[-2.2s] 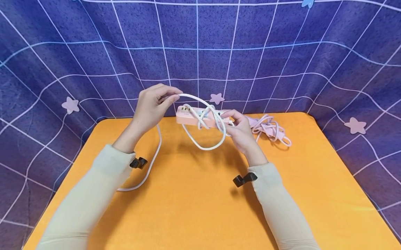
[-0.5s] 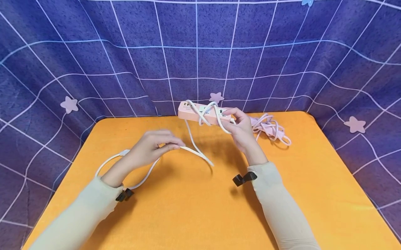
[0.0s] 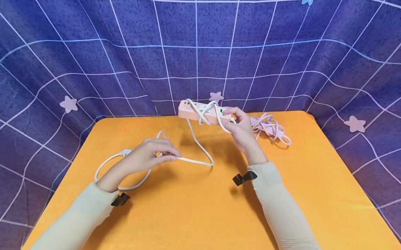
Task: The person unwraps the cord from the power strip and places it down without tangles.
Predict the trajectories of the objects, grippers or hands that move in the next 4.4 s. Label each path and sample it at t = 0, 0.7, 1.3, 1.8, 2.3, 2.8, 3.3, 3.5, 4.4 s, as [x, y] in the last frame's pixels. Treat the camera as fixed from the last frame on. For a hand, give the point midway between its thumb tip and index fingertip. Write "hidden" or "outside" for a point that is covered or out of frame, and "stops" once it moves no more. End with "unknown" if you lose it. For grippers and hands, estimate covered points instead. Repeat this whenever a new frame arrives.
left hand: [173, 160] [165, 184] [163, 192] [168, 190] [165, 138] [172, 121] [177, 123] [179, 122] [173, 116]

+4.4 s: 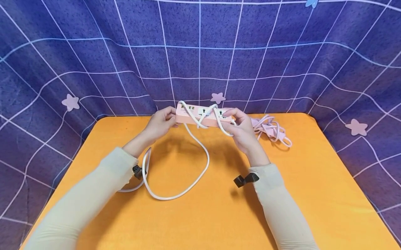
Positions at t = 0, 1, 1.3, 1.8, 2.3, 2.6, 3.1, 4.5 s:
left hand: [175, 116] [170, 106] [166, 105] [158, 106] [154, 122] [151, 135] [150, 152] [152, 165]

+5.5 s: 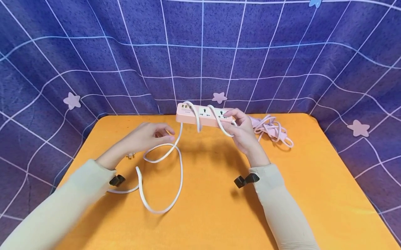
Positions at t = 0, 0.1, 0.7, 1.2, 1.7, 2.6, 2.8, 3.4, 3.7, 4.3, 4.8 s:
left hand: [170, 137] [173, 136] [175, 136] [174, 130] [171, 121] [160, 111] [155, 111] [145, 119] [139, 126] [137, 144] [142, 159]

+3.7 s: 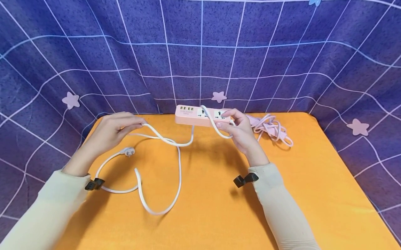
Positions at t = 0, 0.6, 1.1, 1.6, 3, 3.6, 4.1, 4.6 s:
left hand: [138, 125] [136, 143] [141, 158] [147, 165] [181, 142] [194, 142] [191, 140] [180, 128]

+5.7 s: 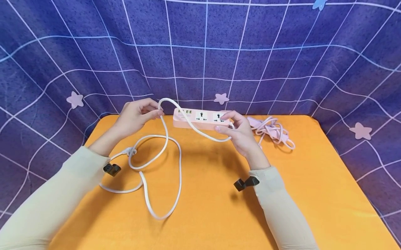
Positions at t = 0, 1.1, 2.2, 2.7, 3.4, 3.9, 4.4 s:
pink power strip with white cord: [201, 119] [201, 118] [185, 123] [169, 121] [146, 125] [145, 130] [145, 130]
left hand: [158, 112] [139, 131] [124, 172] [111, 181] [99, 190] [91, 187] [90, 186]
right hand: [215, 124] [215, 123] [200, 124] [181, 121] [161, 125] [159, 127] [160, 129]

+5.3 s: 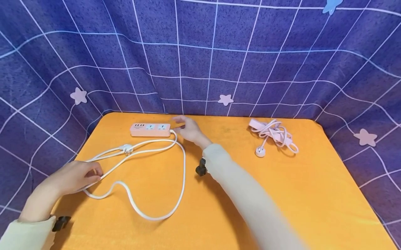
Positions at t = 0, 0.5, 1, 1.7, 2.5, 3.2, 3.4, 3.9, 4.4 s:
left hand: [97, 178] [109, 162] [127, 144] [172, 119] [235, 126] [238, 143] [233, 145] [233, 145] [246, 145]
right hand: [169, 124] [186, 116] [205, 114] [261, 111] [289, 129] [284, 139] [284, 140] [281, 141] [280, 139]

